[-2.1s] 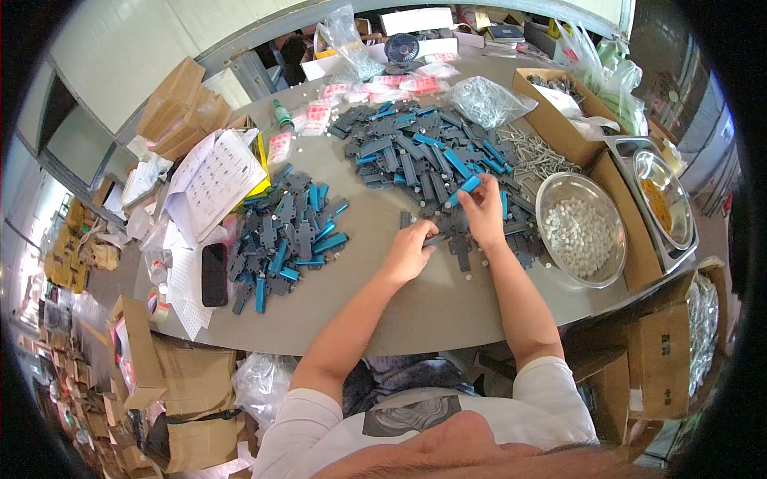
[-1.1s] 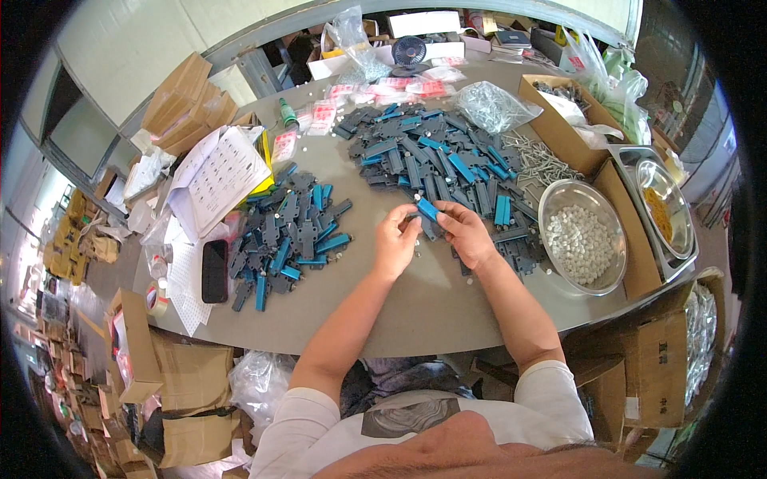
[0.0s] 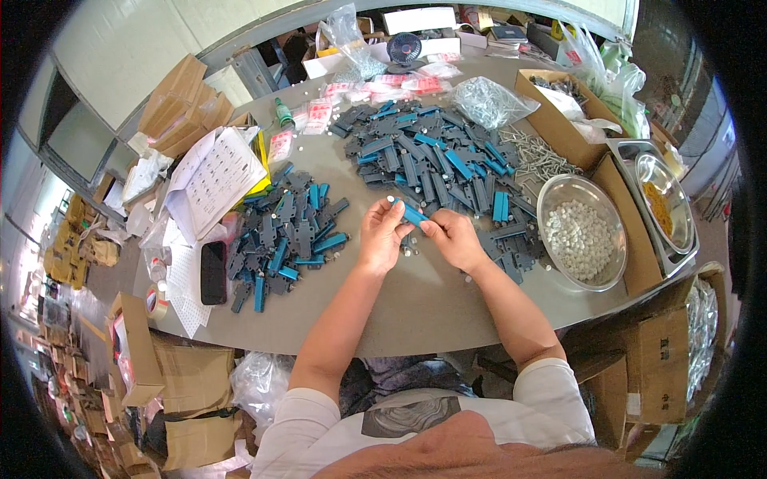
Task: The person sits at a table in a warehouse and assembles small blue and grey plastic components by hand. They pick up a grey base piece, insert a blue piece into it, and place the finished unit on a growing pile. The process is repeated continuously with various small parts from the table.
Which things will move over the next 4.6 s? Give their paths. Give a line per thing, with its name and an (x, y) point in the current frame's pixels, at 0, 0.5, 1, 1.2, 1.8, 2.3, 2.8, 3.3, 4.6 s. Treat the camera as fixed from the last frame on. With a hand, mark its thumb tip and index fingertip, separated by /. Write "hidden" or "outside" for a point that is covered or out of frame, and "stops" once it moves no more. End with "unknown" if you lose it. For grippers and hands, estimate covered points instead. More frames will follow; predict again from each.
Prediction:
blue and grey latch body: hidden hidden hidden hidden (439, 195) (415, 211) (413, 214) (407, 213) hidden
grey cross-shaped base plate: hidden (437, 227) (435, 224) (412, 208) (408, 216) (410, 222) hidden hidden hidden
left hand: (399, 203)/(400, 206) (322, 197)/(308, 189) (422, 236)/(424, 228) (406, 223)/(404, 217) (411, 218)/(406, 204) (408, 216)/(405, 200) (412, 212)/(408, 205) (397, 206)/(399, 202) (402, 221)/(399, 209)
right hand: (423, 226)/(433, 230) (481, 206)/(481, 191) (488, 198)/(492, 185) (471, 194)/(470, 186) (447, 209)/(453, 189) (427, 221)/(429, 215) (422, 225)/(428, 222) (419, 226)/(427, 229) (480, 207)/(479, 197)

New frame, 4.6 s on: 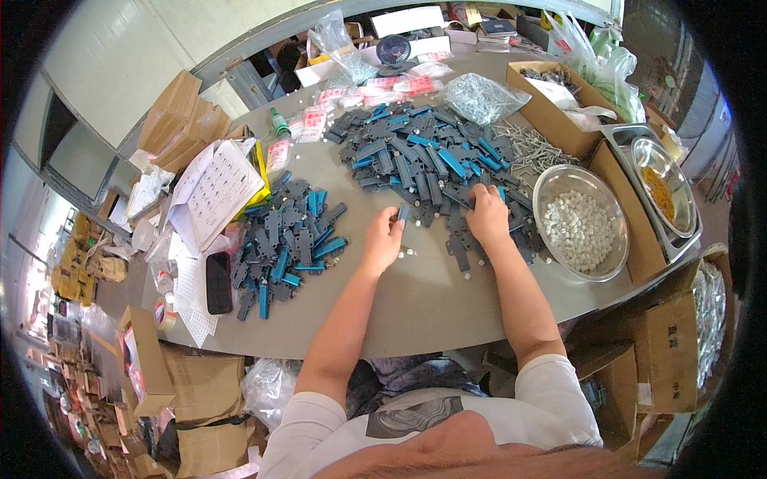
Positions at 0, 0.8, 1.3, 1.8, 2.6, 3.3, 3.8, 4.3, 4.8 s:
grey latch body with white tip: (403, 214) (417, 226) (418, 219) (370, 190) hidden hidden hidden hidden hidden
blue and grey latch body: hidden hidden hidden hidden (473, 180) (407, 209) (402, 209) (405, 215) (295, 215)
grey cross-shaped base plate: hidden hidden hidden (425, 214) (429, 223) (401, 218) hidden hidden hidden
left hand: (401, 222)/(397, 211) (404, 212)/(416, 215) (408, 221)/(412, 211) (362, 207)/(356, 198) (428, 237)/(420, 236) (413, 228)/(397, 197) (405, 213)/(404, 202) (390, 207)/(397, 202) (293, 211)/(278, 215)
right hand: (478, 205)/(476, 194) (430, 220)/(432, 216) (434, 208)/(441, 211) (452, 196)/(458, 192) (481, 189)/(479, 180) (423, 229)/(416, 213) (417, 234)/(413, 219) (415, 231)/(421, 230) (470, 205)/(469, 189)

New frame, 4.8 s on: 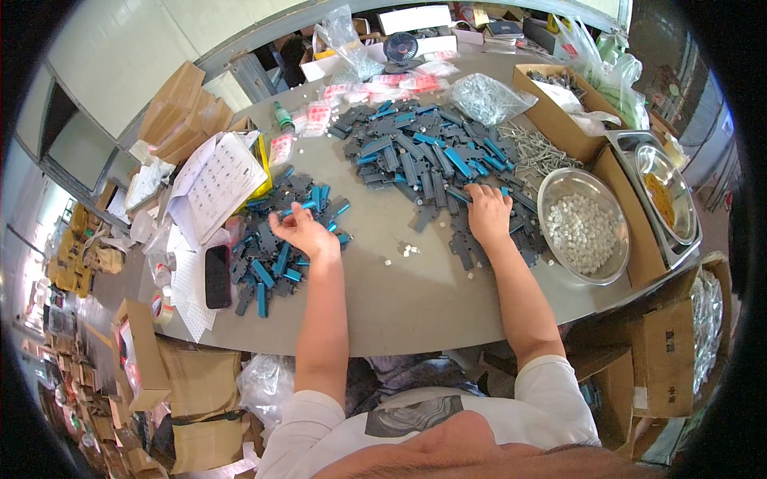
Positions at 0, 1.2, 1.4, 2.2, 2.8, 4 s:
blue and grey latch body: (296, 210) (281, 225) (281, 225) (281, 225) (281, 225) hidden
blue and grey latch body: hidden (415, 210) (417, 210) (412, 212) (412, 210) (372, 214)
grey cross-shaped base plate: (423, 217) (402, 212) (407, 212) hidden hidden hidden
left hand: (294, 206)/(278, 209) (412, 225)/(401, 196) (415, 225)/(408, 196) (398, 202)/(399, 201) (397, 202)/(400, 197) (411, 258)/(412, 248)
right hand: (473, 204)/(472, 188) (426, 222)/(428, 216) (427, 223)/(431, 218) (421, 228)/(433, 230) (421, 225)/(436, 230) (491, 196)/(486, 187)

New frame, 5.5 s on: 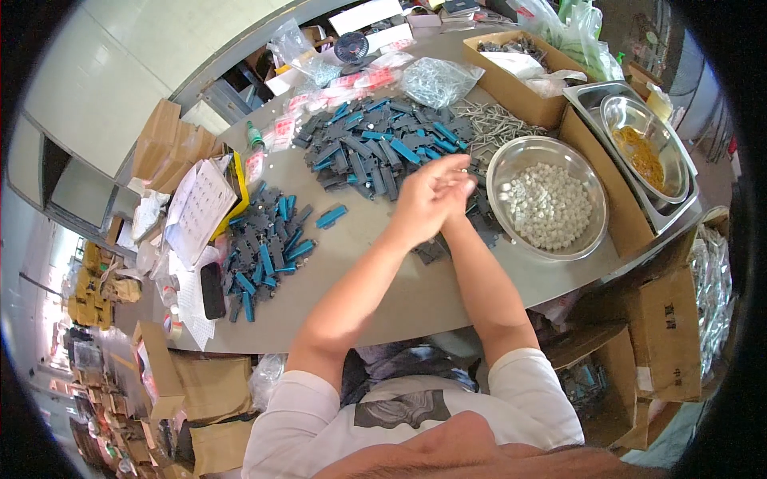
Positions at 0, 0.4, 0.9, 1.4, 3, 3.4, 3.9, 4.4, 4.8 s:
blue and grey latch body: (331, 217) (331, 217) (331, 217) (288, 225) hidden hidden hidden hidden hidden
blue and grey latch body: hidden hidden hidden (417, 177) (389, 206) (388, 206) (385, 205) (387, 204) hidden
left hand: (466, 185)/(466, 172) (388, 226)/(390, 218) (381, 241)/(381, 234) (321, 227)/(320, 224) (375, 211)/(387, 199) (375, 210)/(384, 196) (374, 213)/(377, 196) (373, 211)/(375, 193) (269, 225)/(255, 218)
right hand: (426, 178)/(424, 173) (420, 182)/(417, 174) (419, 182)/(418, 175) (424, 183)/(422, 175) (402, 196)/(402, 195) (394, 198)/(397, 198) (397, 193)/(407, 192) (400, 186)/(410, 201) (407, 198)/(408, 182)

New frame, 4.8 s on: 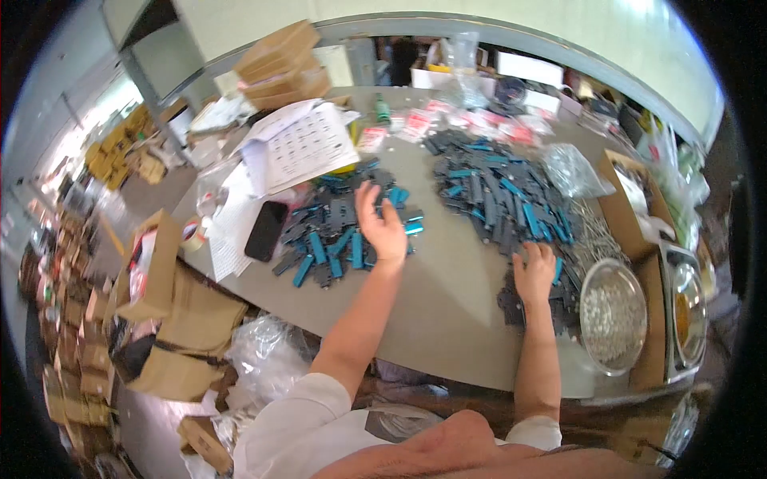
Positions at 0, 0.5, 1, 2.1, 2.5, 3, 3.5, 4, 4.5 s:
blue and grey latch body: hidden hidden hidden (479, 245) (477, 245) (480, 250) (485, 245) (495, 266) hidden
left hand: (391, 203)/(384, 188) (459, 225)/(454, 199) (462, 247)/(460, 240) (475, 259)/(478, 237) (475, 246)/(474, 237) (468, 237)/(472, 235) (476, 250)/(477, 239) (486, 272)/(489, 261) (470, 253)/(474, 244)
right hand: (518, 258)/(526, 246) (501, 265)/(509, 252) (524, 252)/(523, 246) (489, 263)/(491, 254) (489, 265)/(489, 256) (487, 265)/(492, 266) (491, 263)/(498, 249) (496, 269)/(495, 251) (520, 258)/(530, 245)

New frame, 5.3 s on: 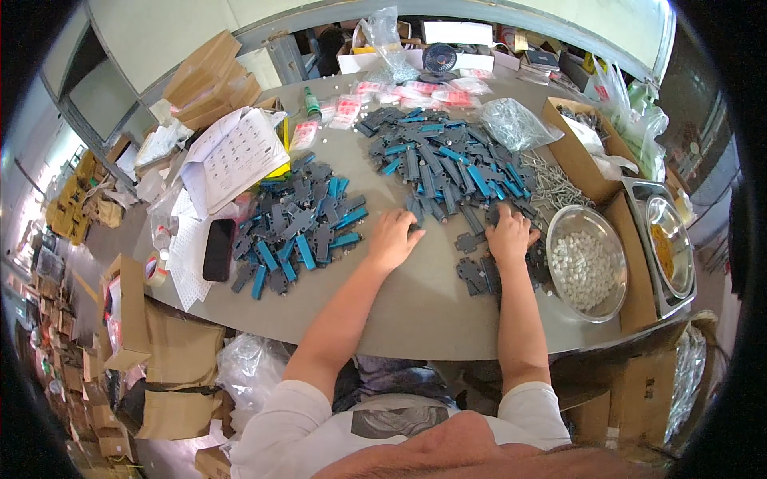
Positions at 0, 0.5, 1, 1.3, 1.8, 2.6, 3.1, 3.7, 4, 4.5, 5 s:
grey latch body with white tip: hidden (489, 204) (495, 198) (477, 197) (433, 219) (426, 215) (421, 219) (409, 211) hidden hidden hidden
grey cross-shaped base plate: (413, 229) (438, 244) (436, 249) (436, 249) (436, 249) (436, 249) (436, 249) (436, 249) (436, 249) (436, 249) hidden
grey cross-shaped base plate: hidden hidden hidden (450, 243) (427, 232) hidden hidden hidden hidden hidden hidden
blue and grey latch body: hidden hidden hidden hidden hidden hidden hidden hidden hidden (495, 222) (443, 241)
grey cross-shaped base plate: hidden hidden hidden hidden (435, 296) (435, 296) (435, 296) (435, 296) (435, 296) (430, 297) (433, 242)
left hand: (418, 234)/(413, 222) (428, 241)/(428, 231) (471, 299)/(481, 286) (450, 242)/(456, 235) (419, 216)/(424, 211) (429, 229)/(421, 198) (414, 214)/(414, 200) (393, 203)/(398, 201) (341, 191)/(339, 185) (443, 290)/(442, 268) (430, 227)/(438, 214)
right hand: (494, 228)/(502, 208) (494, 218)/(499, 213) (495, 210)/(500, 209) (481, 207)/(484, 208) (449, 229)/(444, 217) (437, 238)/(432, 217) (431, 237)/(436, 228) (452, 224)/(464, 227) (486, 235)/(506, 223) (483, 231)/(499, 221) (441, 238)/(439, 221)

